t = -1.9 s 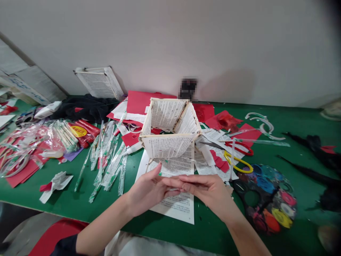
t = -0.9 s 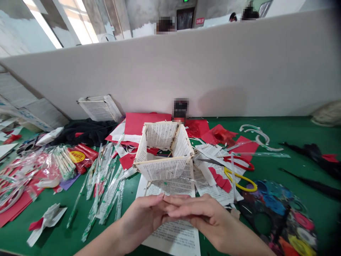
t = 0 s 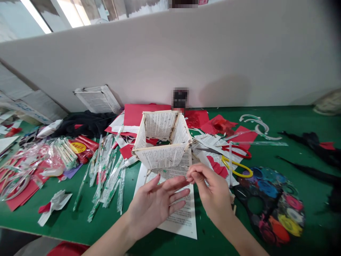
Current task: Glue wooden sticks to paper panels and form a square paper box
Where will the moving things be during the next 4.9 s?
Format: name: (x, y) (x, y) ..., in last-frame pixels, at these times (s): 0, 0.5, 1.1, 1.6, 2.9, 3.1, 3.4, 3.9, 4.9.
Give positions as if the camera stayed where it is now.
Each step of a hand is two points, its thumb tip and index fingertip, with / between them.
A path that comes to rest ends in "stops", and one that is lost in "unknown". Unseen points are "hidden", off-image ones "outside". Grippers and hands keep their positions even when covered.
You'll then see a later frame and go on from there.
square box of printed paper and wooden sticks: (163, 140) (163, 140) (163, 140) (163, 140) (163, 140) (163, 140) (162, 140) (164, 144) (170, 154)
left hand: (161, 173)/(183, 178) (178, 182)/(179, 189) (172, 177)/(172, 191) (191, 220)/(195, 183) (156, 186)/(185, 188) (146, 175)/(160, 170) (143, 131)/(140, 123) (142, 150)/(142, 133) (153, 173)/(158, 166)
right hand: (193, 170)/(188, 178) (174, 180)/(170, 184) (180, 165)/(176, 168) (198, 155)/(173, 165) (180, 189)/(186, 190) (188, 164)/(187, 170) (178, 118)/(186, 120) (187, 140)/(190, 151) (184, 176)/(184, 162)

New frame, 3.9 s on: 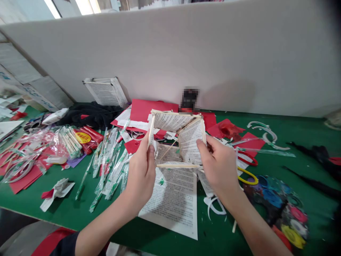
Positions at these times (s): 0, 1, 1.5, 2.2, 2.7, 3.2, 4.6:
square box of printed paper and wooden sticks: (175, 142) (175, 153) (177, 152) (181, 150) (187, 152) (186, 151) (174, 151)
left hand: (154, 147)/(155, 130) (158, 171)/(162, 164) (161, 165)/(165, 157) (163, 169)/(166, 156) (161, 174)/(164, 157) (160, 174)/(164, 156) (162, 174)/(164, 174)
right hand: (200, 141)/(202, 152) (189, 176)/(190, 163) (191, 173)/(203, 172) (170, 169)/(167, 156) (168, 171)/(165, 160) (169, 168)/(166, 158) (192, 170)/(203, 156)

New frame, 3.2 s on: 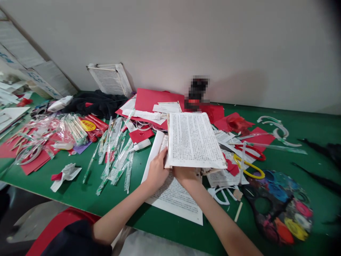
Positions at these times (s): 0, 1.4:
square box of printed paper and wooden sticks: (192, 143) (180, 143)
left hand: (165, 164)/(170, 147) (167, 163)/(169, 164)
right hand: (173, 159)/(171, 149) (199, 161)/(211, 147)

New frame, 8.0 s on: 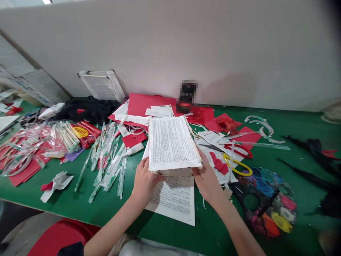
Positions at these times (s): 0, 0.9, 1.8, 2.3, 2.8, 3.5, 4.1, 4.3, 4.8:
square box of printed paper and wooden sticks: (172, 146) (183, 140) (188, 128) (190, 122) (181, 130) (182, 130) (179, 131) stops
left hand: (159, 172)/(160, 158) (153, 171)/(160, 163) (151, 151)/(159, 142) (165, 129)/(168, 126) (159, 134)/(160, 131) (156, 137)/(161, 134) (154, 134)/(156, 141) (153, 135)/(159, 135) (154, 138)/(156, 133)
right hand: (191, 161)/(192, 147) (197, 143)/(193, 151) (212, 119)/(218, 135) (211, 117)/(212, 125) (205, 115)/(202, 113) (216, 147)/(203, 131) (212, 142)/(201, 133) stops

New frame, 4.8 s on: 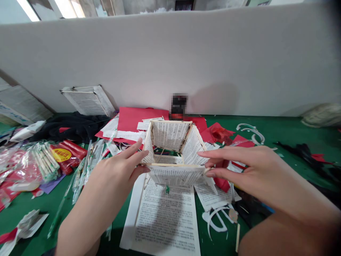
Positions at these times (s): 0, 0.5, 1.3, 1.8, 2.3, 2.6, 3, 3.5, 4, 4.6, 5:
left hand: (145, 163)/(148, 156) (143, 167)/(149, 148) (153, 168)/(151, 174) (148, 175)/(152, 172) (147, 170)/(150, 170) (143, 171)/(150, 171) (144, 169)/(151, 172) (146, 176)/(146, 152) (173, 211)/(187, 190) (195, 222)/(189, 215) (193, 216)/(191, 214)
right hand: (210, 166)/(198, 157) (208, 172)/(197, 149) (204, 175)/(197, 179) (204, 175)/(195, 177) (201, 172)/(192, 171) (210, 169)/(200, 176) (203, 165)/(194, 174) (191, 170)/(186, 145) (211, 147)/(208, 133) (219, 195)/(215, 188) (191, 221)/(187, 212)

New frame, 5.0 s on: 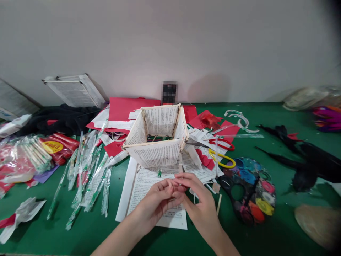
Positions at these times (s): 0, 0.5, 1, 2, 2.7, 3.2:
left hand: (178, 186)/(177, 186) (177, 186)/(166, 182) (170, 181)/(164, 177) (158, 180)/(168, 186) (126, 173)/(138, 176) (102, 142)/(101, 157)
right hand: (176, 190)/(173, 184) (174, 185)/(170, 189) (178, 172)/(174, 178) (170, 190)/(166, 186) (182, 169)/(175, 181) (204, 125)/(209, 131)

